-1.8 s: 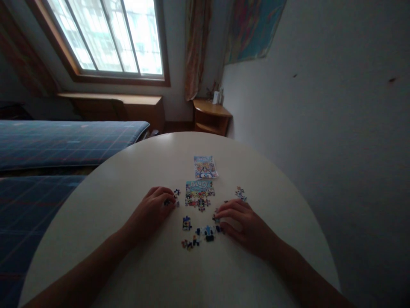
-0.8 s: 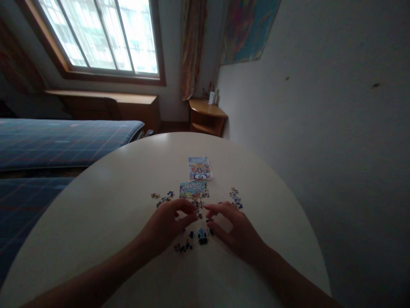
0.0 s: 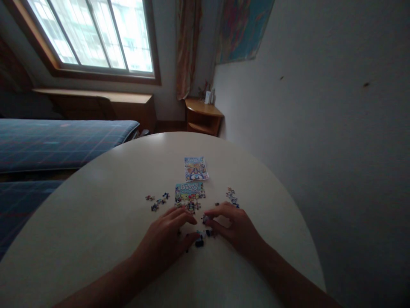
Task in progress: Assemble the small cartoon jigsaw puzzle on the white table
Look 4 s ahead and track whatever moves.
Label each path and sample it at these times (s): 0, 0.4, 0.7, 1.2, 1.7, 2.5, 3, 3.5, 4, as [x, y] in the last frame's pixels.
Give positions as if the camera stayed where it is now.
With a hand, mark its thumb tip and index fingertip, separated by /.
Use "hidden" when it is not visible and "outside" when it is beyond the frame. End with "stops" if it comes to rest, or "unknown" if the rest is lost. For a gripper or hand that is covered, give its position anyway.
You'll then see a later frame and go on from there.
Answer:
left hand: [192, 231]/[195, 224] [199, 263]/[207, 253] [197, 259]/[206, 247] [194, 262]/[204, 251] [196, 263]/[205, 252] stops
right hand: [207, 221]/[204, 214] [209, 222]/[204, 217] [210, 219]/[205, 213] [209, 222]/[205, 220] [207, 224]/[204, 223] stops

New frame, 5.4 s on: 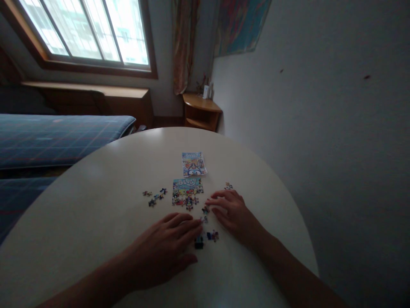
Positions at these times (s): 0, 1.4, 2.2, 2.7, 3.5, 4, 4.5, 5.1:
small multicolored jigsaw piece: hidden hidden [217, 198] [201, 195] [186, 203] stops
left hand: [192, 255]/[206, 231] [157, 198]/[161, 192] [159, 198]/[162, 191] [177, 200]/[181, 199] [184, 204]/[184, 206] [184, 204]/[180, 209] [183, 205]/[182, 207] [187, 207]/[185, 210]
right hand: [214, 208]/[206, 204] [226, 197]/[221, 190] [221, 201]/[216, 199] [206, 195]/[202, 195] [191, 204]/[183, 197] [189, 209]/[184, 197] [189, 209]/[185, 197] [193, 204]/[183, 195]

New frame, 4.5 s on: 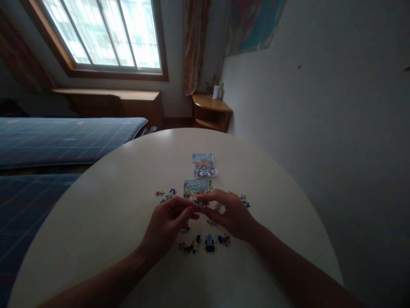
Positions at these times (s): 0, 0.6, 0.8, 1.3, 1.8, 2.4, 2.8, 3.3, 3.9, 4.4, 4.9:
small multicolored jigsaw piece: [197, 204] [199, 205] [199, 205] [201, 196] [192, 196] [191, 198] [189, 198] [191, 202] stops
left hand: [195, 207]/[193, 209] [198, 209]/[196, 212] [198, 208]/[196, 213] [188, 198]/[188, 201] [184, 204]/[190, 203] [183, 206]/[191, 204] [182, 205]/[191, 204] [182, 205]/[191, 204] [162, 199]/[161, 195] [165, 189]/[167, 187] [170, 191]/[170, 192]
right hand: [201, 211]/[196, 199] [205, 206]/[195, 196] [205, 204]/[197, 200] [205, 200]/[199, 192] [196, 196]/[194, 190] [196, 201]/[193, 195] [195, 201]/[191, 193] [204, 193]/[203, 194] [238, 187]/[239, 190] [231, 199]/[230, 200] [232, 207]/[228, 202]

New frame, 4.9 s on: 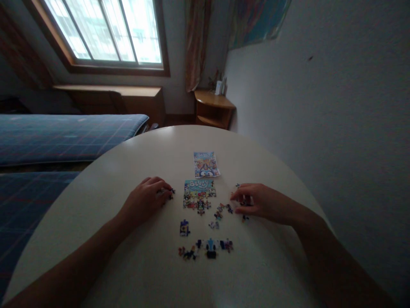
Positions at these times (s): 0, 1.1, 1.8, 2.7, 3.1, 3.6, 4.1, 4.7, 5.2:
small orange-patterned jigsaw piece: [234, 196] [234, 196] [234, 196] [235, 196] [230, 197] [190, 197] [192, 203] stops
left hand: [170, 191]/[171, 192] [183, 226]/[194, 209] [180, 216]/[192, 208] [178, 215]/[191, 208] [179, 215]/[190, 209] [177, 214]/[189, 211] [176, 215]/[189, 211] [179, 210]/[192, 202] [179, 208]/[192, 204]
right hand: [235, 210]/[231, 204] [247, 200]/[248, 200] [233, 200]/[232, 196] [234, 198]/[234, 199] [231, 198]/[229, 199] [193, 196]/[190, 196] [197, 204]/[193, 194] stops

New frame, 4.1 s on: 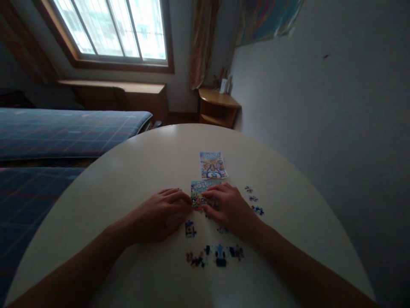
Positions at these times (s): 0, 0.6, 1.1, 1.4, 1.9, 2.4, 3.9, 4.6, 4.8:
left hand: [183, 218]/[196, 215] [186, 213]/[199, 205] [185, 211]/[199, 207] [190, 209]/[198, 206] [194, 206]/[196, 206] [195, 206]/[196, 205] [195, 231]/[208, 211] stops
right hand: [204, 207]/[200, 197] [205, 209]/[202, 199] [204, 207]/[200, 200] [201, 207]/[199, 203] [200, 209]/[197, 204] [199, 209]/[198, 205] [216, 205]/[214, 200] [216, 221]/[211, 205] [214, 227]/[209, 204]

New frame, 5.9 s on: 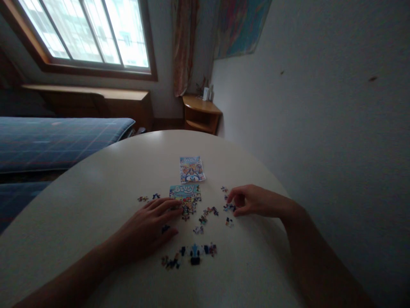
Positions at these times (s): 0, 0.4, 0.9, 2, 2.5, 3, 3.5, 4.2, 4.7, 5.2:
small reddish-brown jigsaw piece: [165, 260] [165, 260] [165, 260] [165, 260] [165, 260] hidden hidden [170, 266] [176, 215] [178, 204]
left hand: [174, 227]/[185, 212] [175, 226]/[185, 213] [173, 225]/[184, 211] [166, 234]/[172, 226] [154, 226]/[156, 224] [163, 271]/[168, 267] [163, 266]/[167, 272] [164, 271]/[169, 274] [175, 220]/[174, 212] [165, 220]/[178, 207]
right hand: [235, 215]/[230, 207] [227, 212]/[226, 209] [224, 198]/[227, 201] [211, 208]/[211, 207] [204, 240]/[206, 223] [208, 250]/[208, 226] [197, 258]/[200, 237] [195, 259]/[198, 237] [178, 218]/[176, 217] [181, 202]/[179, 202]

